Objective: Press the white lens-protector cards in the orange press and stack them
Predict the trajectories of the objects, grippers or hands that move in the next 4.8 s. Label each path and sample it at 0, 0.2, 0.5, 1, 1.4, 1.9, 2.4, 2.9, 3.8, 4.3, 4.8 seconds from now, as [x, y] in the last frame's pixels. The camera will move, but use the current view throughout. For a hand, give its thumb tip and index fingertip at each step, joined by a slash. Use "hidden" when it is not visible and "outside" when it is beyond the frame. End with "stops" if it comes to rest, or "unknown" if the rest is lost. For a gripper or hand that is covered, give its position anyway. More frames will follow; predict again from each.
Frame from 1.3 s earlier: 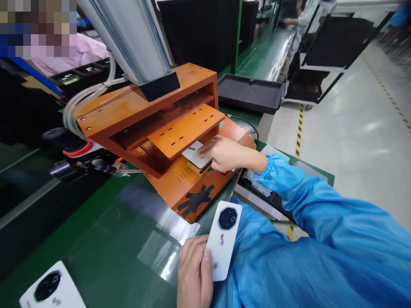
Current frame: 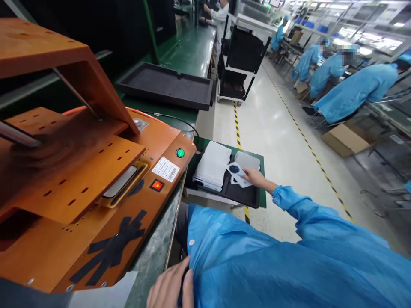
white card with black lens ring: [238, 172] [241, 177] [241, 178] [236, 180] stops
right hand: [238, 176]/[237, 175] [247, 179]/[246, 178] [246, 178]/[245, 174] outside outside outside outside outside outside outside outside

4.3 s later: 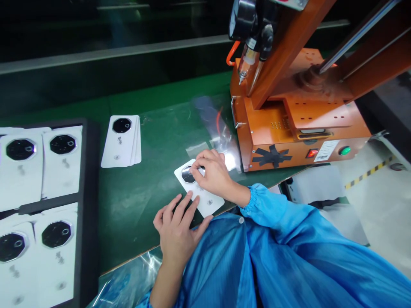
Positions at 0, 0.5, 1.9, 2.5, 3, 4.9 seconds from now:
white card with black lens ring: [312, 132] [312, 132] [312, 132] [312, 132] [312, 132] [337, 119]
white card with black lens ring: [199, 187] [199, 187] [300, 193] [386, 195] [386, 190] [391, 153]
left hand: [208, 215]/[200, 198] [207, 214]/[199, 198] [222, 190]/[223, 173] [297, 142]/[273, 134] [303, 141]/[273, 131] [321, 112]/[306, 114]
right hand: [192, 169]/[194, 172] [193, 169]/[195, 172] [336, 223]/[314, 208] [405, 232]/[392, 215] [396, 222]/[387, 208] [383, 175]/[389, 166]

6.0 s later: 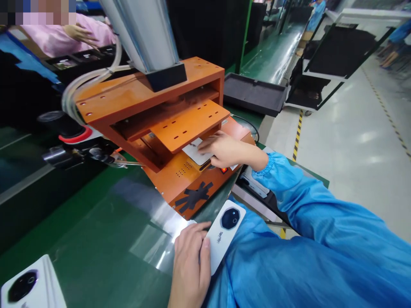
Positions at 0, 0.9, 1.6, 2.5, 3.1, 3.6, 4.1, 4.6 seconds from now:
white card with black lens ring: [223, 233] [218, 208] [275, 186] [283, 199] stops
white card with black lens ring: [199, 151] [205, 158] stops
clear plastic film sheet: hidden hidden hidden [146, 246] [140, 255] [135, 259] outside hidden
left hand: [207, 241]/[213, 239] [207, 220]/[208, 219] [236, 246]/[233, 226] [150, 262]/[154, 254] [121, 248]/[120, 244] [141, 263]/[140, 253] outside outside
right hand: [211, 156]/[201, 157] [254, 165]/[247, 152] [273, 189]/[271, 191] [246, 213]/[239, 213] [149, 262]/[141, 262] [146, 254]/[143, 253] [151, 278]/[150, 282] [138, 255]/[148, 251]

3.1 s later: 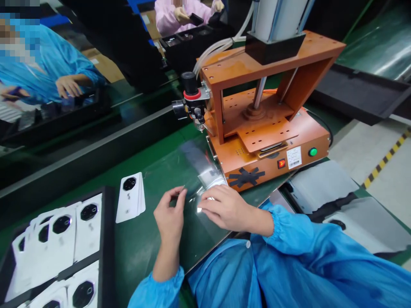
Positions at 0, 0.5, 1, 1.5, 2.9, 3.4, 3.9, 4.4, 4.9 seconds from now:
white card with black lens ring: [128, 198] [128, 198] [128, 198] [128, 198] [201, 221] [200, 217] stops
clear plastic film sheet: [196, 202] [197, 203] outside hidden hidden hidden hidden hidden hidden
left hand: [183, 191]/[181, 188] [196, 208]/[196, 201] [151, 307]/[152, 303] outside [208, 252]/[204, 230] [211, 239]/[205, 227] [211, 239]/[204, 226] [211, 238]/[205, 226] [190, 245]/[187, 227]
right hand: [203, 210]/[198, 207] [205, 203]/[202, 201] [202, 222]/[201, 224] [194, 201]/[198, 203] [197, 189]/[198, 192] [191, 201]/[195, 203] [193, 198]/[196, 200] [192, 201]/[197, 201] [217, 255]/[207, 231]

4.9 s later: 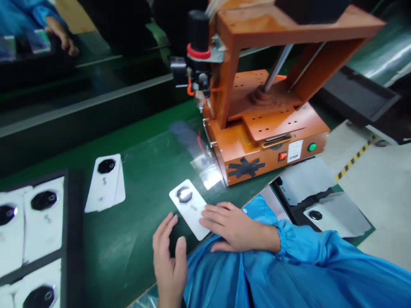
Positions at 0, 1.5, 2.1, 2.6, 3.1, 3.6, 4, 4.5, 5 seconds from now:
white card with black lens ring: [276, 139] [276, 139] [276, 139] [284, 125] [259, 211] [256, 220] [260, 221] [263, 193] [281, 214]
white card with black lens ring: [191, 210] [330, 176] [332, 174] [334, 158] [277, 124] [273, 126] [271, 129] [274, 137] [274, 137]
left hand: [181, 238]/[177, 219] [244, 136]/[242, 137] [245, 134]/[243, 139] [282, 118]/[271, 122] [247, 221]/[244, 229] [241, 223]/[244, 231] [242, 223]/[246, 229] [244, 198]/[243, 198] [256, 218]/[260, 213]
right hand: [210, 248]/[200, 224] [351, 201]/[345, 194] [353, 196]/[353, 190] [351, 180]/[355, 174] [287, 131]/[273, 126] [283, 133]/[268, 130] [280, 137]/[267, 135] [321, 162]/[314, 149] [277, 215]/[272, 197]

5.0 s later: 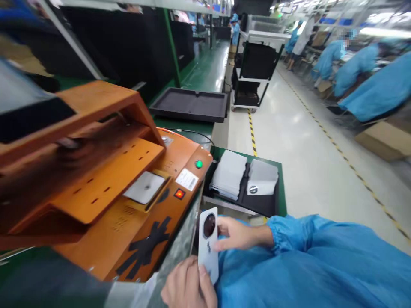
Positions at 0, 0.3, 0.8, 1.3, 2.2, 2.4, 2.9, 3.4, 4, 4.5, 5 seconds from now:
white card with black lens ring: [208, 246] [255, 186] [255, 189] [246, 199] stops
left hand: [200, 268]/[200, 257] [215, 268]/[213, 250] outside/[169, 292] outside outside outside outside outside outside outside unknown
right hand: [213, 242]/[203, 225] [252, 188]/[252, 186] [255, 187]/[254, 183] outside outside outside outside outside outside outside outside

